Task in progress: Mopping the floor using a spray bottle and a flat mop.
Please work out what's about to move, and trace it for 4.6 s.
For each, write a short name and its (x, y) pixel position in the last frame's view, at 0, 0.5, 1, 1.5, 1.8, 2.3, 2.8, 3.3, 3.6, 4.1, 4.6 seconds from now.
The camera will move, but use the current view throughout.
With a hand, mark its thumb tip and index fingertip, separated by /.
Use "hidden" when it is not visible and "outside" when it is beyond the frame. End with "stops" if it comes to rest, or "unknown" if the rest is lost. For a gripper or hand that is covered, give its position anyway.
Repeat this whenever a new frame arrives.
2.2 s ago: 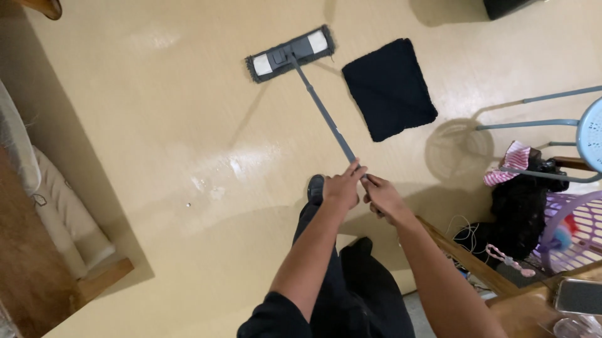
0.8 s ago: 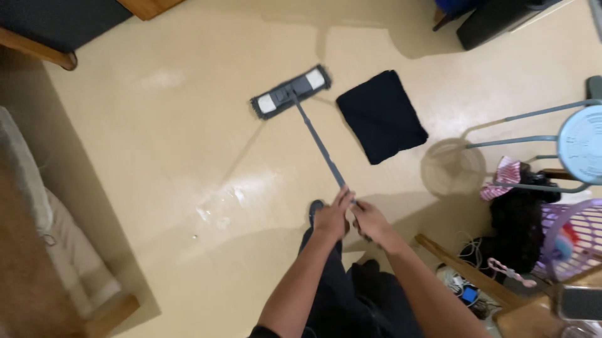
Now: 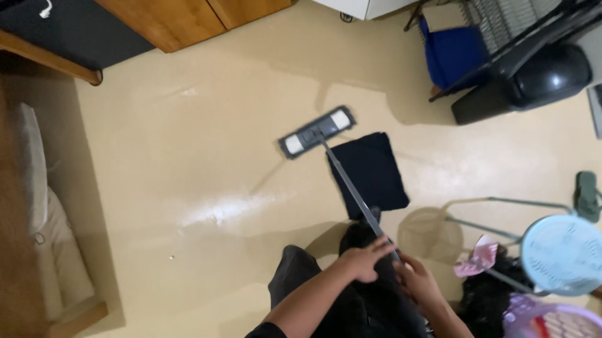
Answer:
gray flat mop: (319, 134) (354, 112) (350, 23) (365, 41) (389, 100) (390, 37) (396, 49) (407, 81) (402, 28) (394, 89) (381, 98)
left hand: (372, 277)/(394, 244) (400, 242)/(419, 218) (390, 153)/(403, 129) (414, 179)/(435, 160) (452, 240)/(482, 227) (437, 161)/(453, 141) (441, 182)/(455, 167) (463, 221)/(479, 204) (430, 158)/(446, 136) (462, 230)/(477, 228) (456, 218)/(473, 205)
right hand: (396, 265)/(395, 257) (421, 248)/(418, 241) (403, 137)/(400, 138) (433, 171)/(426, 173) (471, 254)/(465, 247) (454, 147)/(446, 151) (457, 175)/(450, 185) (481, 205)/(467, 211) (449, 141)/(440, 148) (476, 239)/(467, 240) unknown

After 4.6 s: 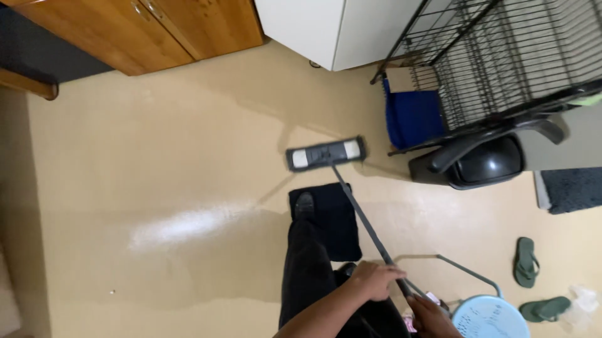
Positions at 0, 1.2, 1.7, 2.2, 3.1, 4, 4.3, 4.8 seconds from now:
gray flat mop: (327, 156) (302, 179) (278, 87) (262, 35) (283, 170) (236, 46) (264, 94) (269, 84)
left hand: (384, 291)/(403, 277) (377, 326)/(382, 314) (326, 209)/(337, 186) (299, 161)/(302, 133) (348, 315)/(356, 282) (276, 172)/(281, 142) (297, 237)/(315, 223) (298, 221)/(318, 203)

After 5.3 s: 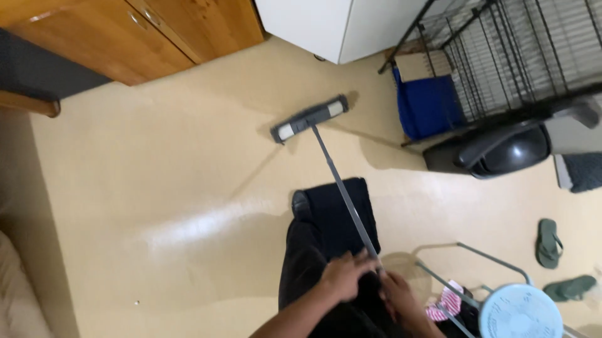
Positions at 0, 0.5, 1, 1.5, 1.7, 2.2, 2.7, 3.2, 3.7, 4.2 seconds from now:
gray flat mop: (311, 121) (338, 128) (322, 105) (310, 39) (315, 60) (322, 151) (306, 105) (296, 49) (286, 114) (283, 148)
left hand: (356, 282)/(378, 263) (378, 284)/(401, 267) (355, 263)/(378, 241) (346, 201)/(356, 171) (351, 208)/(362, 176) (372, 298)/(394, 274) (356, 229)/(365, 213) (333, 150)/(339, 130) (339, 235)/(349, 218) (343, 267)/(347, 252)
right hand: (383, 273)/(378, 279) (400, 291)/(399, 288) (378, 258)/(373, 259) (358, 161)/(357, 171) (370, 184)/(366, 189) (390, 299)/(388, 307) (365, 229)/(362, 233) (336, 133)/(334, 146) (345, 232)/(345, 241) (347, 283)/(351, 266)

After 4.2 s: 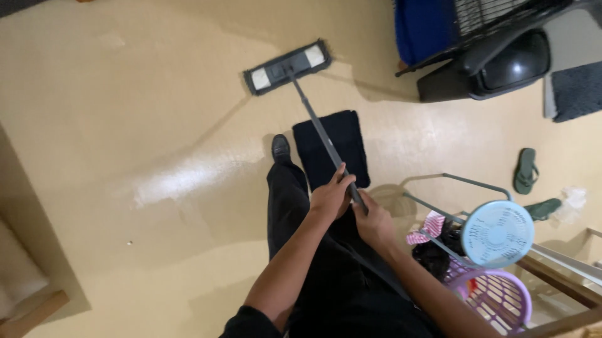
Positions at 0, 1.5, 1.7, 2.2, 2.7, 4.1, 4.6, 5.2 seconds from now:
gray flat mop: (289, 69) (292, 98) (278, 116) (213, 157) (158, 262) (51, 277) outside outside
left hand: (350, 192)/(352, 178) (336, 221)/(345, 211) (318, 235)/(326, 228) (248, 288)/(253, 281) outside outside outside outside
right hand: (355, 204)/(358, 190) (345, 238)/(350, 221) (324, 266)/(331, 240) (248, 326)/(255, 288) outside outside outside outside

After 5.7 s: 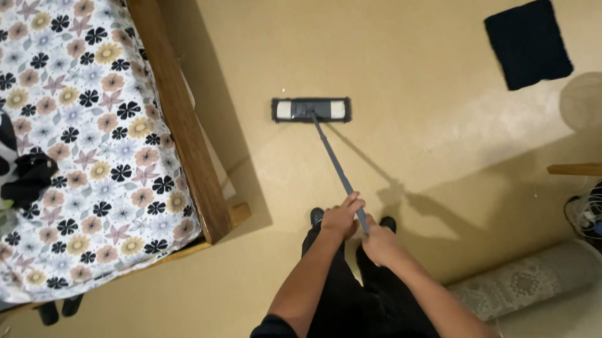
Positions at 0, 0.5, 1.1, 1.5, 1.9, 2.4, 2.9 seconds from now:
gray flat mop: (311, 112) (311, 111) (304, 35) (305, 87) (309, 199) (341, 256) (431, 181)
left hand: (353, 219)/(360, 203) (373, 199)/(367, 188) (360, 124)/(352, 114) (357, 188)/(361, 176) (360, 291)/(365, 274) (413, 298)/(400, 301) (465, 279)/(472, 267)
right hand: (367, 235)/(368, 214) (377, 224)/(378, 220) (362, 132)/(360, 131) (382, 219)/(383, 200) (387, 330)/(385, 308) outside (496, 322)/(497, 300)

